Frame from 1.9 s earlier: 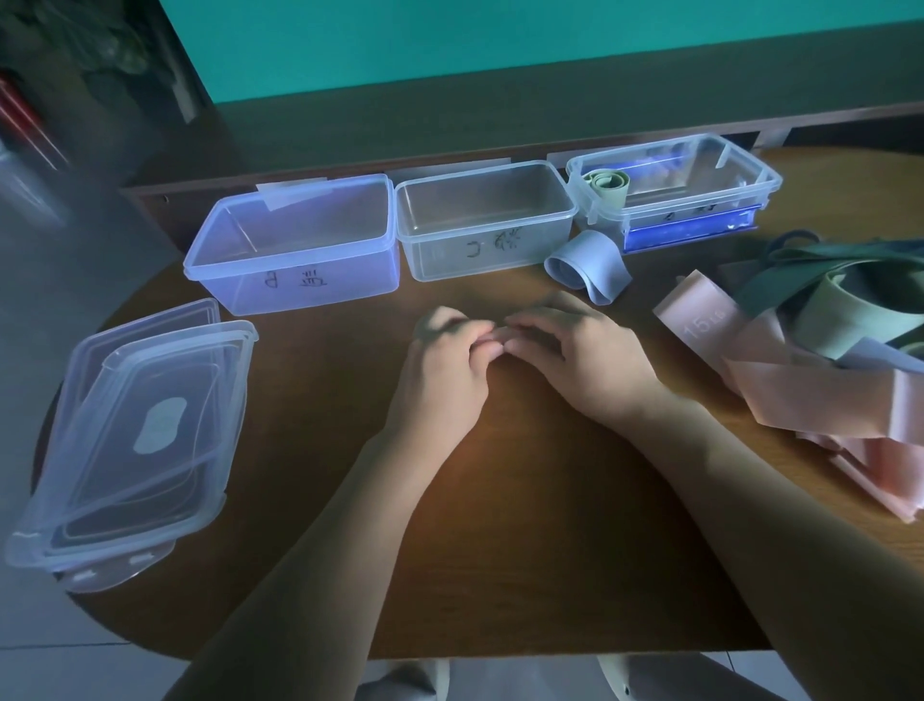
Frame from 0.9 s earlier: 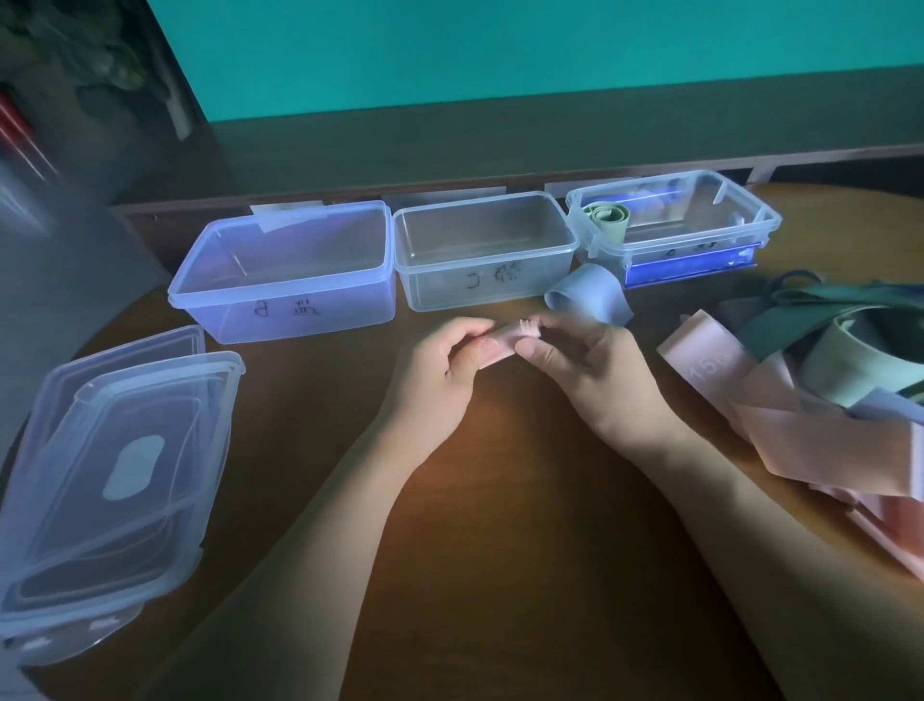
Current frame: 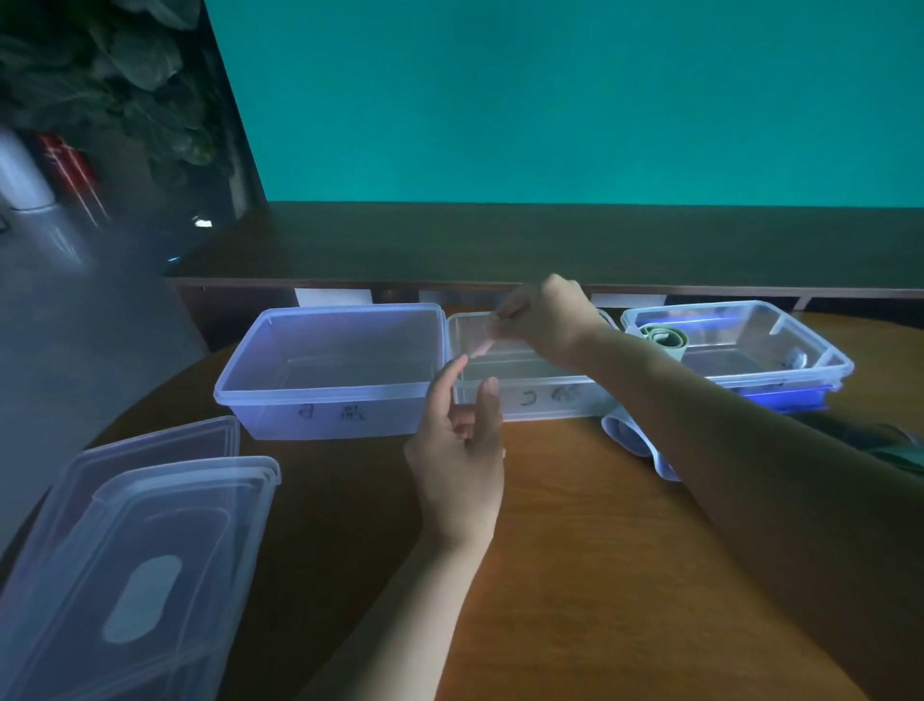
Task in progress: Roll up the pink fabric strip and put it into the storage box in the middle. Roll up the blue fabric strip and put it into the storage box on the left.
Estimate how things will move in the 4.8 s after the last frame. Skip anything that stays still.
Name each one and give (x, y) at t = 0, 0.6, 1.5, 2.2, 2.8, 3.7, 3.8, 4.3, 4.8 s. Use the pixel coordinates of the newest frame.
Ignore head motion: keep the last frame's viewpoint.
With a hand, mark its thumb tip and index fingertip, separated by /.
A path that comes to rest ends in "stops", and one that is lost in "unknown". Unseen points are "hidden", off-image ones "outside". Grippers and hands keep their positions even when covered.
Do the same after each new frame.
pink fabric strip: (488, 340) (466, 353) (459, 357) stops
blue fabric strip: (635, 438) (635, 438) (635, 438) (635, 438) (635, 438) (635, 438) (635, 438) (635, 438) (669, 433)
left hand: (487, 383)/(465, 356) (500, 384)/(476, 367) (472, 393)/(477, 384) (461, 398)/(475, 391) (463, 402)/(475, 391) (474, 418)/(459, 386) (487, 435)/(464, 403) (657, 516)/(658, 455) (665, 480)/(676, 447)
right hand: (484, 329)/(493, 338) (467, 338)/(481, 344) (458, 332)/(479, 353) (449, 343)/(462, 359) (448, 345)/(468, 355) (522, 332)/(522, 330) (560, 362)/(558, 362) (731, 526)/(719, 531) (763, 525)/(735, 554)

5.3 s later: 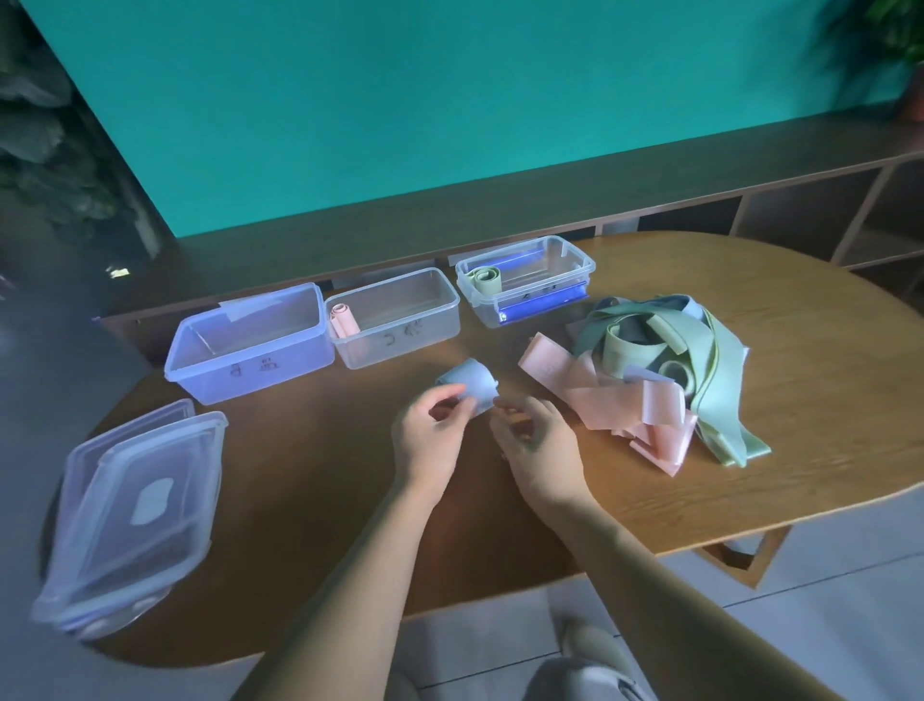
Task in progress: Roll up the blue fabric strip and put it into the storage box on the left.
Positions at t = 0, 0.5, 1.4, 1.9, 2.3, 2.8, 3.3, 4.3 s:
blue fabric strip: (469, 384) (452, 458) (401, 554) (344, 627) (390, 623) (418, 540) (435, 463) (414, 418)
left hand: (470, 399)/(468, 388) (437, 468)/(441, 465) (321, 393)/(323, 409) (200, 353)/(183, 343) (277, 384)/(299, 429) (369, 406)/(372, 408) (397, 373)/(400, 376) (390, 371)/(394, 377)
right hand: (498, 418)/(493, 404) (467, 492)/(466, 472) (394, 387)/(384, 399) (214, 312)/(224, 299) (307, 441)/(333, 387) (407, 399)/(408, 388) (423, 371)/(423, 361) (427, 439)/(429, 422)

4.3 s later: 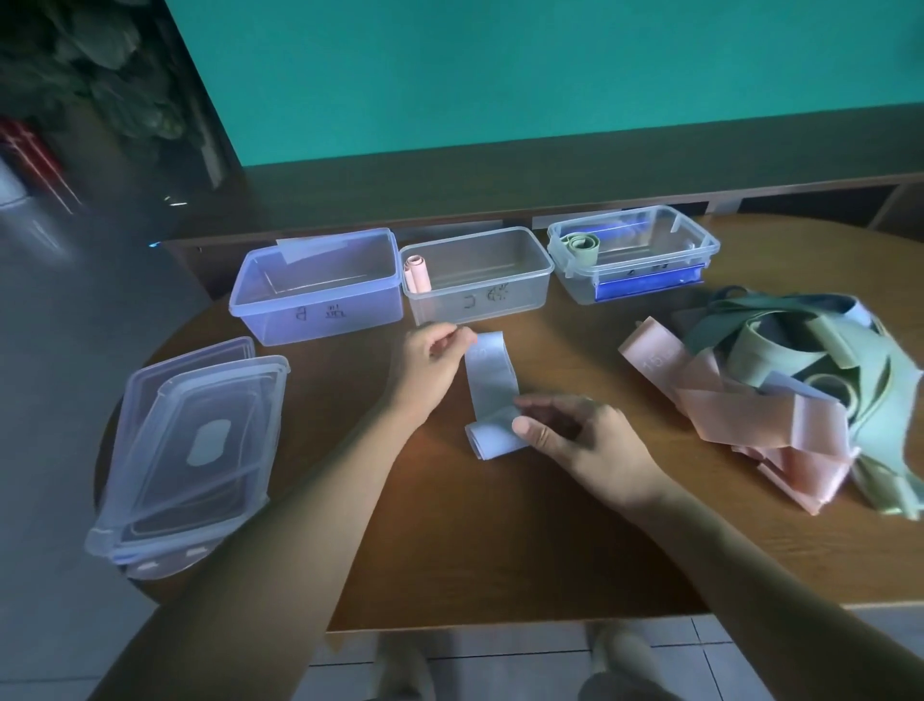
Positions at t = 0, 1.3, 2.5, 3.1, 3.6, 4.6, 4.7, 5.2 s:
blue fabric strip: (492, 395) (523, 488) (516, 454) (507, 449) (517, 444) (590, 339) (606, 302) (582, 371)
left hand: (471, 338)/(472, 345) (565, 620)/(554, 597) (483, 344)/(495, 330) (481, 349)/(475, 317) (491, 338)/(484, 307) (609, 191)/(611, 146) (633, 146)/(627, 110) outside
right hand: (519, 424)/(516, 404) (564, 530)/(571, 535) (531, 540)/(534, 459) (531, 569)/(534, 452) (547, 546)/(550, 512) (595, 244)/(592, 256) (605, 224)/(604, 246) (592, 378)/(600, 398)

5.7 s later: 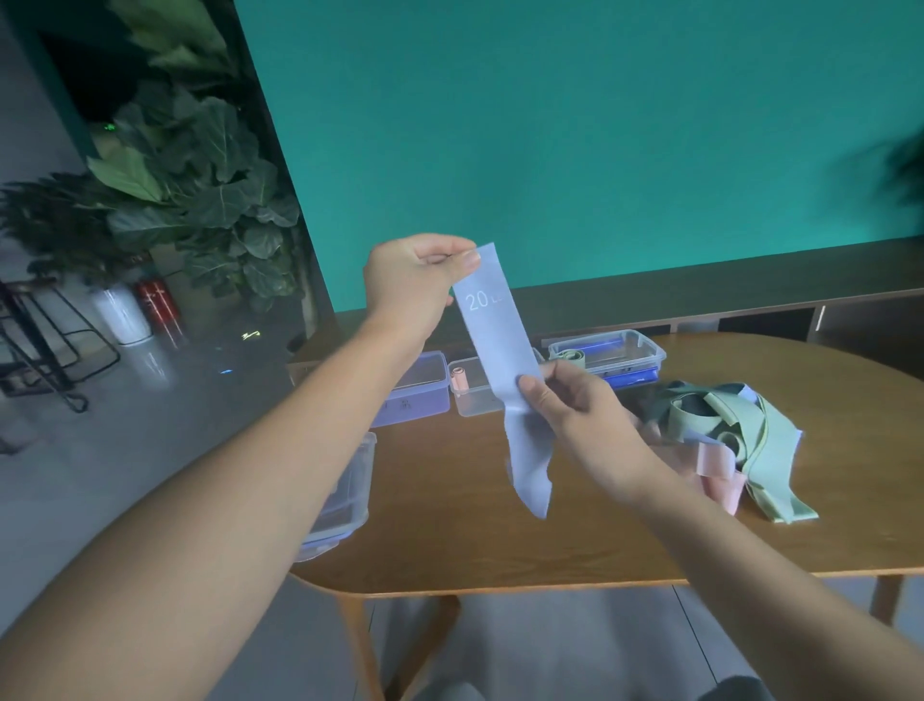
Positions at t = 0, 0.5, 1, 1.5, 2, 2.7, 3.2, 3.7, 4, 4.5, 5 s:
blue fabric strip: (511, 377) (508, 388) (486, 370) (479, 379) (480, 350) (514, 464) (513, 469) (513, 474) (527, 482) stops
left hand: (470, 256)/(470, 248) (444, 257)/(444, 250) (435, 240)/(437, 233) (429, 238)/(428, 232) (482, 274)/(483, 267) (482, 369)/(482, 364) (495, 401)/(495, 395) (490, 402)/(490, 396) (507, 410)/(505, 404) (503, 474)/(502, 464) (541, 558)/(533, 550)
right hand: (520, 371)/(522, 397) (515, 389)/(525, 372) (514, 403)/(529, 442) (524, 484)/(540, 497) (513, 428)/(539, 381) (548, 493)/(551, 503) (533, 509)/(536, 493) (538, 532)/(542, 538) (541, 541)/(547, 547) (545, 558)/(552, 540) (548, 556)/(552, 550)

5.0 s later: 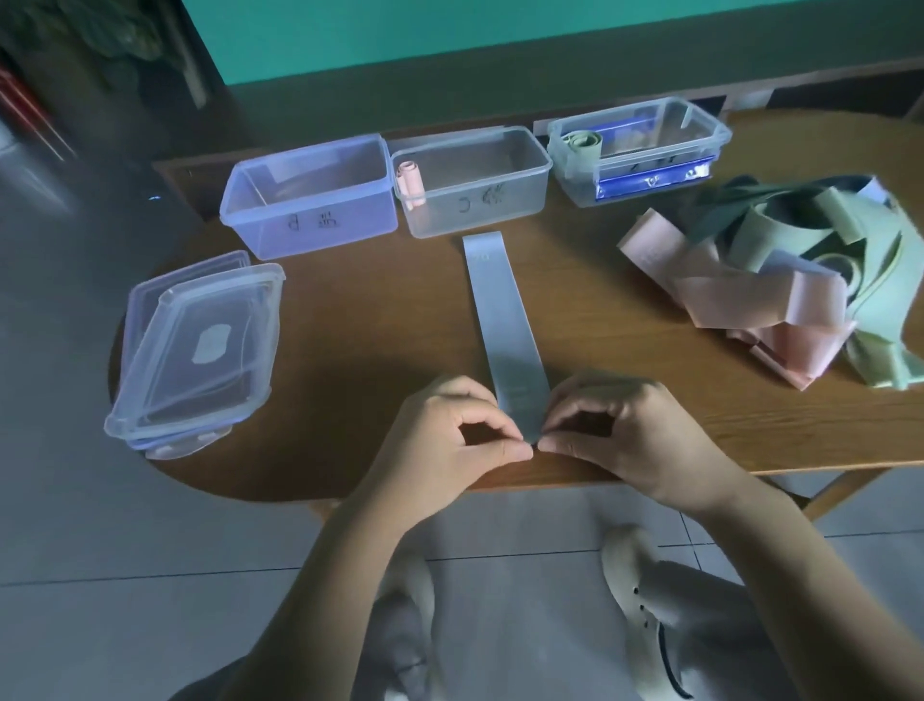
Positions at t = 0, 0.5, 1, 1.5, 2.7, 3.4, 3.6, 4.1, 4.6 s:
blue fabric strip: (505, 332) (506, 331) (504, 329) (505, 327) (504, 322) (504, 317) (504, 316) (503, 311) (500, 310)
left hand: (532, 448)/(521, 437) (518, 425)/(504, 428) (516, 422)/(525, 426) (523, 426)/(505, 423) (519, 410)/(517, 406) (509, 393)/(515, 395) (524, 405)/(517, 392) (515, 385)/(502, 382) (513, 382)/(504, 375)
right hand: (543, 445)/(549, 437) (551, 437)/(573, 437) (552, 432)/(539, 434) (543, 433)/(543, 429) (548, 408)/(533, 411) (542, 398)/(545, 393) (544, 395)/(543, 387) (539, 393)/(535, 385) (533, 378)/(526, 375)

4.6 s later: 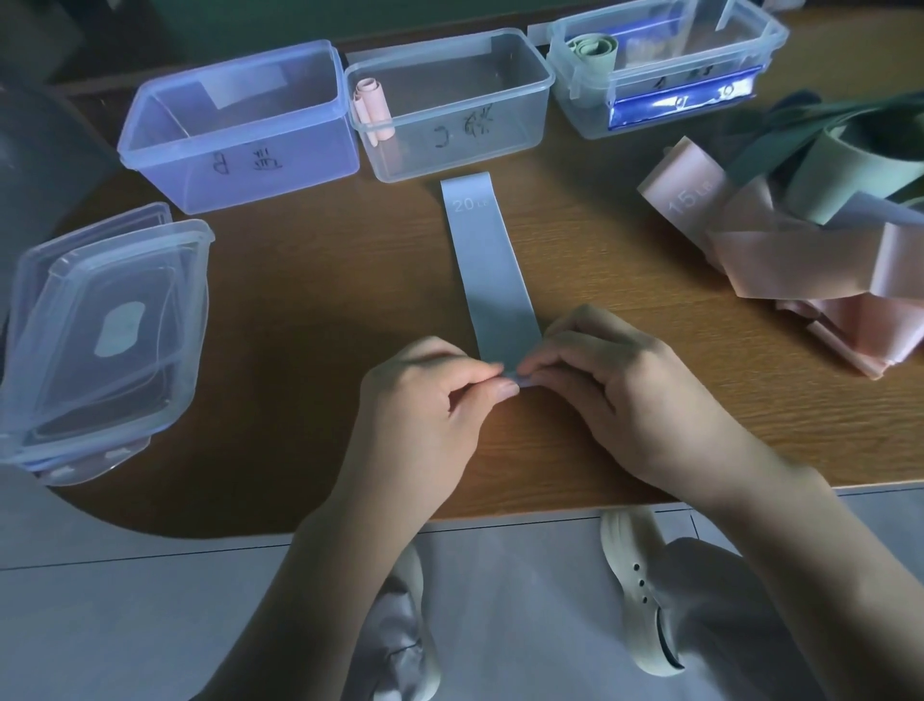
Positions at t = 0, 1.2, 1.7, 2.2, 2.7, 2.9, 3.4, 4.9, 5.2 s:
blue fabric strip: (489, 280) (486, 263) (483, 254) (482, 251) (478, 244) (478, 240) (487, 260) (491, 305) (490, 299)
left hand: (507, 375)/(495, 365) (494, 335)/(490, 331) (498, 336)/(488, 317) (492, 329)/(485, 303) (479, 305)/(476, 291) (487, 310)/(474, 283) (472, 324)/(468, 304) (489, 347)/(480, 347) (490, 355)/(477, 334)
right hand: (533, 372)/(523, 365) (535, 347)/(523, 326) (531, 328)/(524, 315) (529, 310)/(518, 295) (525, 301)/(513, 282) (524, 287)/(509, 266) (529, 317)/(520, 292) (529, 359)/(524, 334) (528, 339)/(520, 325)

